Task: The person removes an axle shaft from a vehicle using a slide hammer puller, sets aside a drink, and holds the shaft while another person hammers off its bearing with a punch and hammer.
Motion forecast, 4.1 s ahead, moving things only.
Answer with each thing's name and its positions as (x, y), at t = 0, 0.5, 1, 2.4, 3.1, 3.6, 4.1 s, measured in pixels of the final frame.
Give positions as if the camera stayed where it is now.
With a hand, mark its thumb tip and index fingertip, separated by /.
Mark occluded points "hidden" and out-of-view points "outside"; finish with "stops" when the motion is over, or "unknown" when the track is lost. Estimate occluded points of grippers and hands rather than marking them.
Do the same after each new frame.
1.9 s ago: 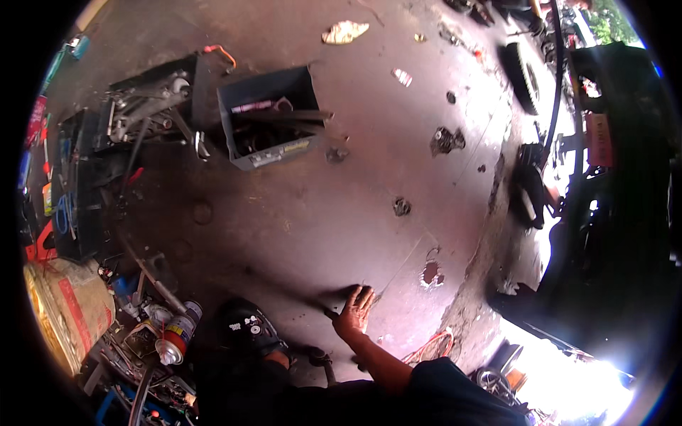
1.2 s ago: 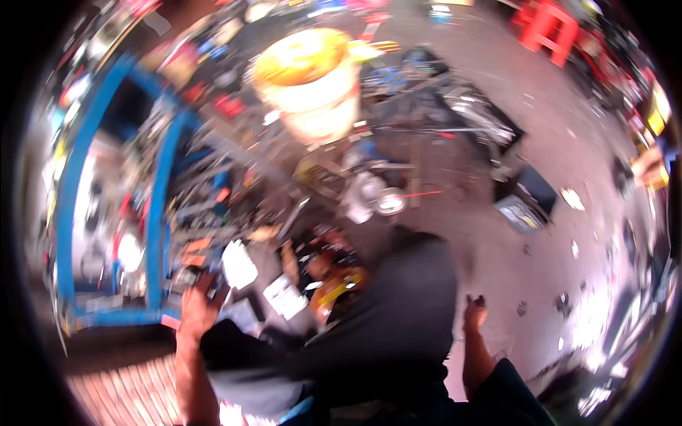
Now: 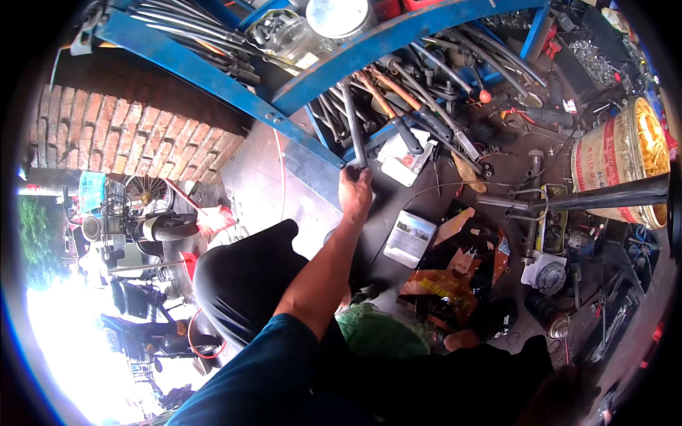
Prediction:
bent steel punch bar: hidden hidden (310, 99) (458, 264) hidden hidden hidden
left hand: (368, 170)/(359, 169) (375, 156)/(373, 161) (318, 103)/(306, 105) (507, 319)/(496, 315) unknown
right hand: (582, 392)/(584, 365) (444, 347)/(451, 350) (446, 350)/(449, 352) unknown

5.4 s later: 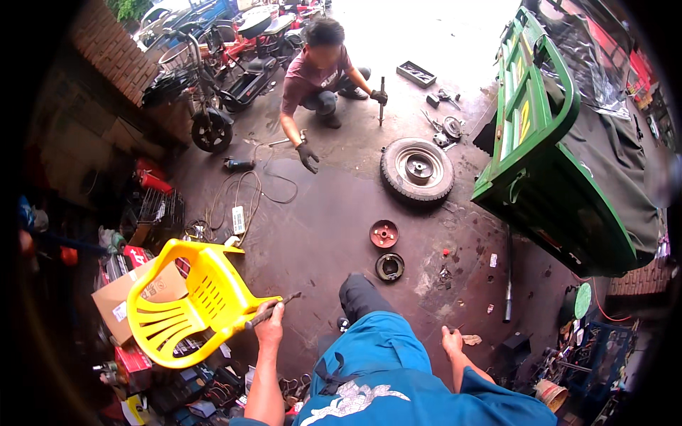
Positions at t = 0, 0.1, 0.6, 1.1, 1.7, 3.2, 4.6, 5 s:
bent steel punch bar: (273, 310) (273, 276) (300, 146) (345, 129) (322, 94) stops
steel axle shaft with bearing: (382, 102) (382, 102) (382, 102) (382, 102) (382, 102) (390, 93) (331, 112) (332, 116)
left hand: (282, 303)/(280, 301) (282, 269)/(280, 267) (308, 139)/(308, 138) (343, 131)/(340, 128) (327, 123)/(325, 125) (353, 122)/(359, 117) (307, 143)/(308, 141) (302, 145)/(306, 142)
right hand: (443, 326)/(449, 330) (437, 326)/(442, 331) (421, 198)/(426, 206) (412, 163)/(417, 172) (400, 150)/(406, 160) (384, 78)/(389, 79) (318, 99)/(321, 105) (318, 104)/(321, 109)

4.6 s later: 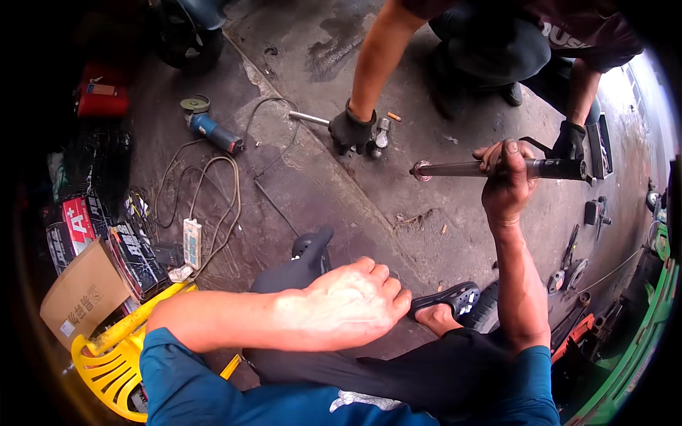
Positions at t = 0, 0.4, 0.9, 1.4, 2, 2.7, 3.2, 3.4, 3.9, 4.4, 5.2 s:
steel axle shaft with bearing: (496, 168) (485, 171) (473, 171) (477, 189) (510, 198) (516, 180) (512, 172) (515, 176) (513, 178) (514, 185) (509, 181)
black angle grinder power cord: (259, 181) (259, 181) (259, 181) (259, 181) (242, 181) (275, 197) stops
left hand: (376, 316)/(385, 298) (360, 287)/(377, 270) (278, 249)/(278, 238) (292, 203)/(287, 191) (247, 181)/(245, 181) (275, 183)/(275, 169) (342, 225)/(347, 215) (345, 235)/(351, 226) (346, 231)/(353, 221) (343, 223)/(348, 213) (339, 222)/(344, 213)
right hand: (513, 143)/(504, 162) (497, 146)/(487, 166) (493, 146)/(482, 162) (495, 173)/(485, 187) (547, 180)/(532, 183) (536, 158)/(524, 166) (530, 149)/(521, 156) (532, 154)/(524, 161) (535, 159)/(529, 165) (539, 167)/(531, 178) (532, 165)/(525, 178)

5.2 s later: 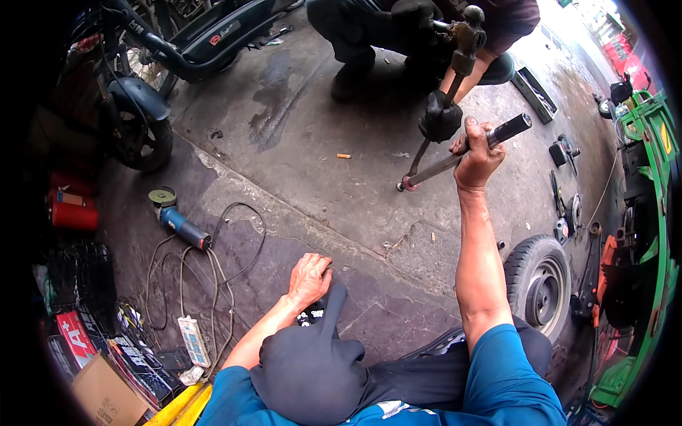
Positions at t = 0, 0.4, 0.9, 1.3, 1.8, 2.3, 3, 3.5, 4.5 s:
left hand: (329, 272)/(330, 261) (328, 273)/(328, 262) (325, 272)/(325, 262) (324, 272)/(324, 262) (320, 271)/(319, 261) (318, 271)/(317, 262) (324, 274)/(323, 264) (315, 268)/(315, 260) (319, 271)/(318, 261)
right hand: (471, 119)/(472, 135) (471, 115)/(470, 132) (470, 115)/(471, 131) (475, 111)/(473, 131) (473, 110)/(471, 127) (474, 110)/(472, 128) (488, 107)/(483, 124) (473, 110)/(471, 120) (479, 118)/(479, 133)

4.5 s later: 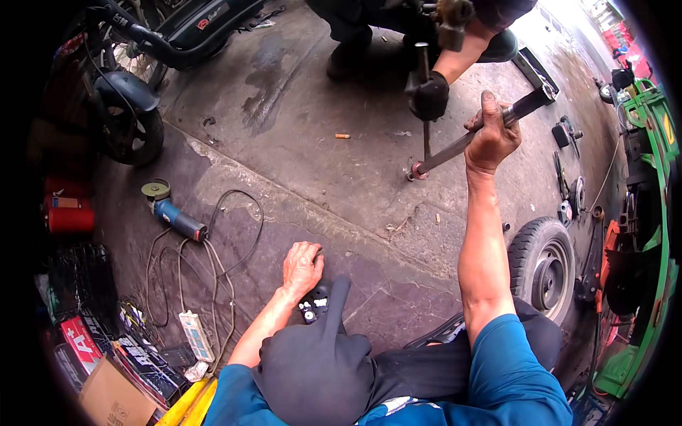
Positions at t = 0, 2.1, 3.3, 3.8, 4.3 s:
right hand: (488, 94)/(488, 110) (498, 104)/(497, 115) (488, 97)/(486, 115) (497, 99)/(495, 114) (499, 104)/(494, 103)

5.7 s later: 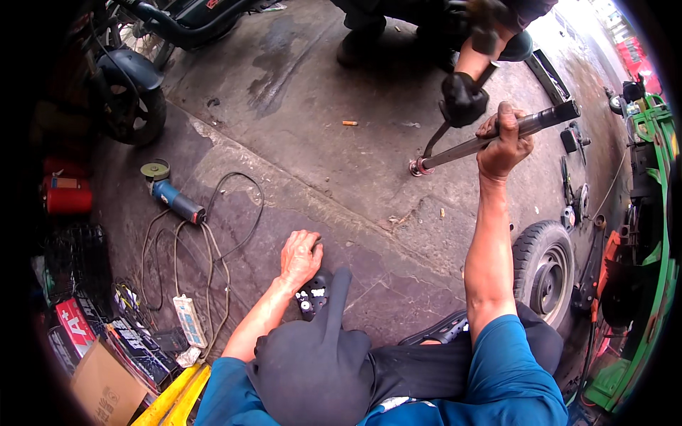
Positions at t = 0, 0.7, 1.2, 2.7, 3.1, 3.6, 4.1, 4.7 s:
right hand: (502, 103)/(502, 116) (502, 107)/(501, 107) (510, 98)/(502, 109) (495, 103)/(491, 105) (500, 95)/(498, 104) (499, 97)/(498, 109) (515, 108)/(513, 121) (497, 104)/(494, 113)

